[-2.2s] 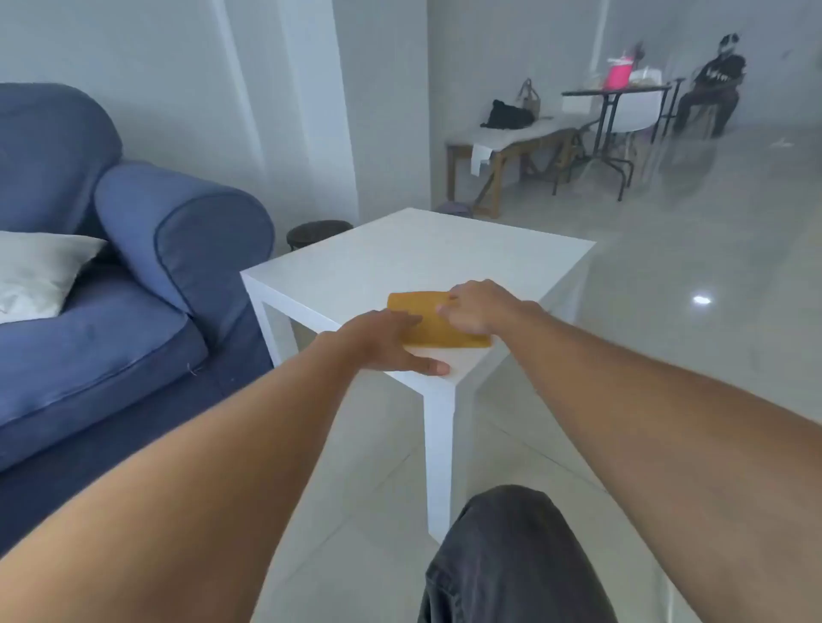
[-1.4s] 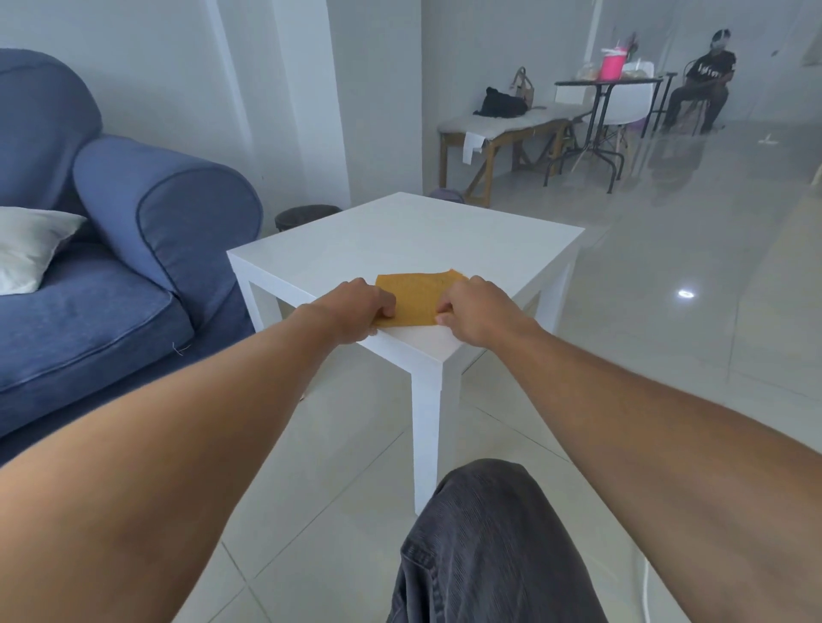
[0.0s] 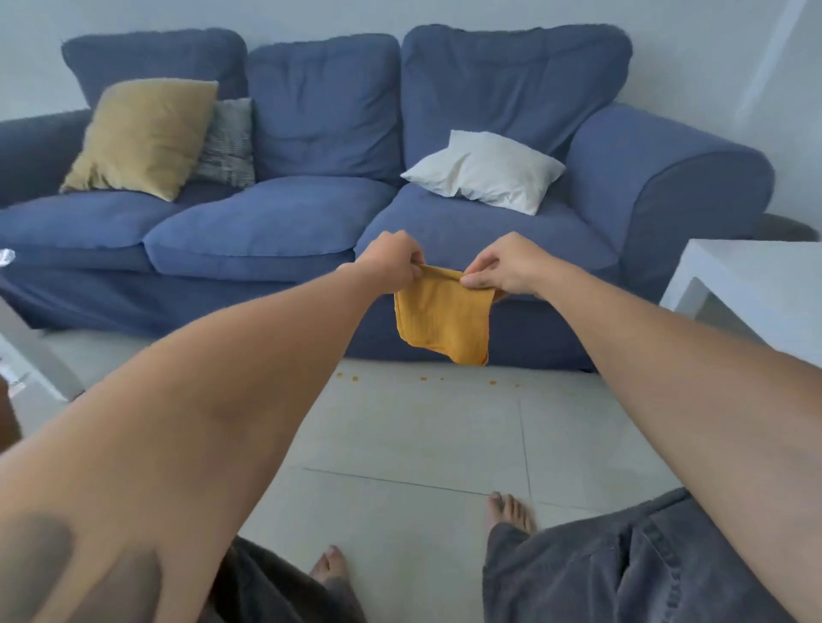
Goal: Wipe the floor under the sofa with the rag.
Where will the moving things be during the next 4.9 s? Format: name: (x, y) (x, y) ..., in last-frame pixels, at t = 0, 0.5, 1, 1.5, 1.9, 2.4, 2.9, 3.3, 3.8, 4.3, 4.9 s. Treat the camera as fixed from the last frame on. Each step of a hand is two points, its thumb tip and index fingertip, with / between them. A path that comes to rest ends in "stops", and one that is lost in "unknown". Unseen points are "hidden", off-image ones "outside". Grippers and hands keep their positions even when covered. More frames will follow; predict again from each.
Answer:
yellow folded rag: (444, 315) (356, 398) (338, 340) (342, 383) (347, 373) (325, 419) (372, 392) (376, 426) (422, 374) (429, 441) (470, 382)
left hand: (414, 268)/(417, 271) (336, 380)/(340, 381) (320, 342)/(325, 339) (362, 384)/(360, 368) (368, 375)/(368, 360) (349, 423)/(349, 403) (395, 396)/(394, 380) (400, 432)/(399, 411) (442, 375)/(440, 362) (454, 451)/(452, 427) (493, 388)/(489, 373)
right hand: (464, 284)/(467, 285) (375, 380)/(372, 385) (354, 341)/(350, 341) (381, 403)/(386, 392) (382, 401)/(387, 389) (404, 420)/(411, 403) (422, 406)/(427, 395) (456, 427)/(469, 412) (459, 425)/(469, 410) (498, 437)/(510, 423) (507, 434)/(515, 421)

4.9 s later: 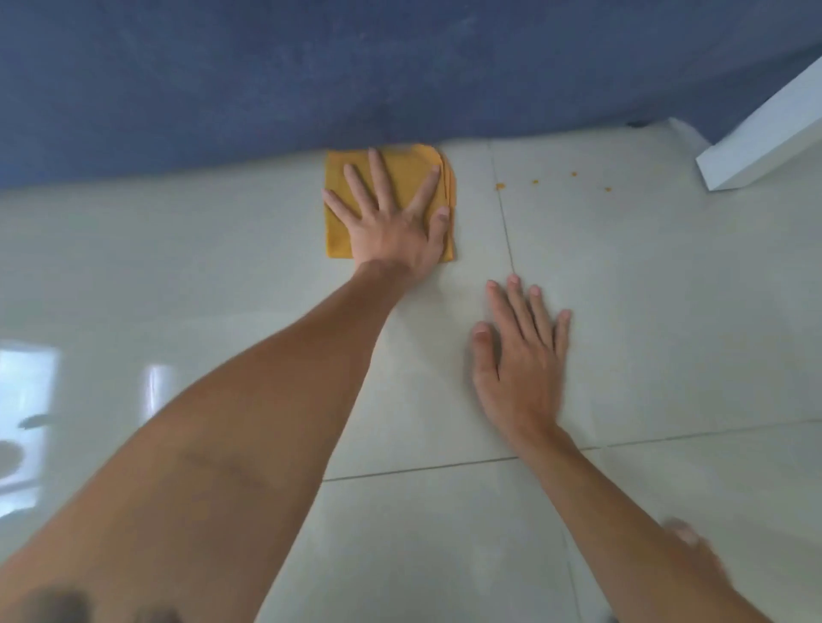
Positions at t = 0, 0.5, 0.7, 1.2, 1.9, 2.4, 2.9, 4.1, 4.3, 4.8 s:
yellow folded rag: (390, 203) (436, 379) (438, 265) (528, 333) (579, 179) (517, 351) (165, 412) (466, 422) (467, 422) (490, 417)
left hand: (443, 210)/(430, 171) (497, 390)/(487, 334) (491, 273)/(479, 226) (586, 358)/(587, 305) (638, 188)/(623, 148) (571, 383)/(574, 324) (228, 413)/(213, 358) (490, 473)/(453, 402) (400, 505)/(400, 461) (390, 450)/(403, 437)
right hand: (487, 324)/(498, 284) (576, 335)/(594, 293) (575, 334)/(598, 292) (659, 315)/(678, 278) (683, 316)/(697, 283) (596, 334)/(603, 298) (365, 376)/(384, 332) (523, 452)/(538, 421) (467, 521)/(489, 472) (549, 475)/(550, 470)

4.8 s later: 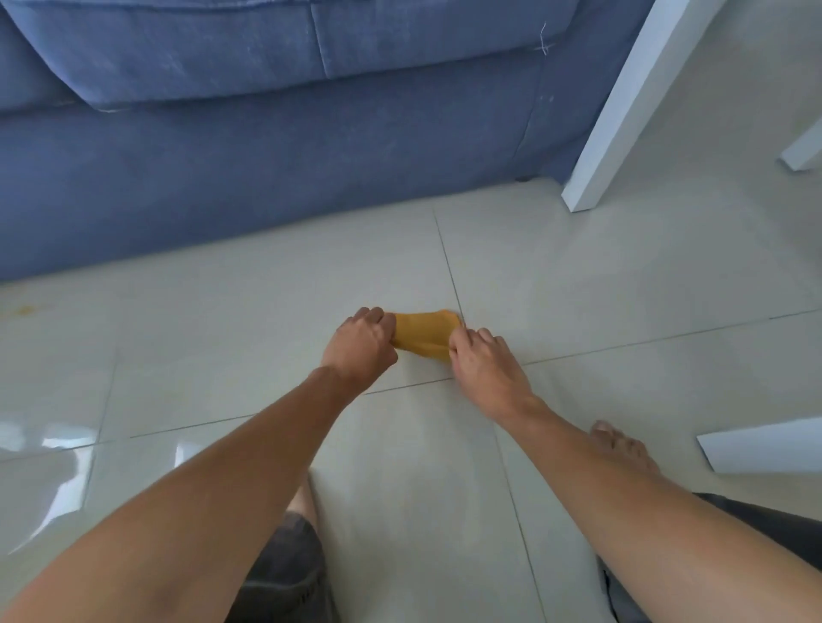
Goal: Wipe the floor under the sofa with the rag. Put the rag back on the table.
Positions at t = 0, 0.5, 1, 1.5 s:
yellow folded rag: (425, 333) (542, 243) outside outside
left hand: (371, 353)/(378, 346) (463, 185)/(475, 187) unknown
right hand: (467, 370)/(462, 359) (635, 238)/(617, 215) unknown

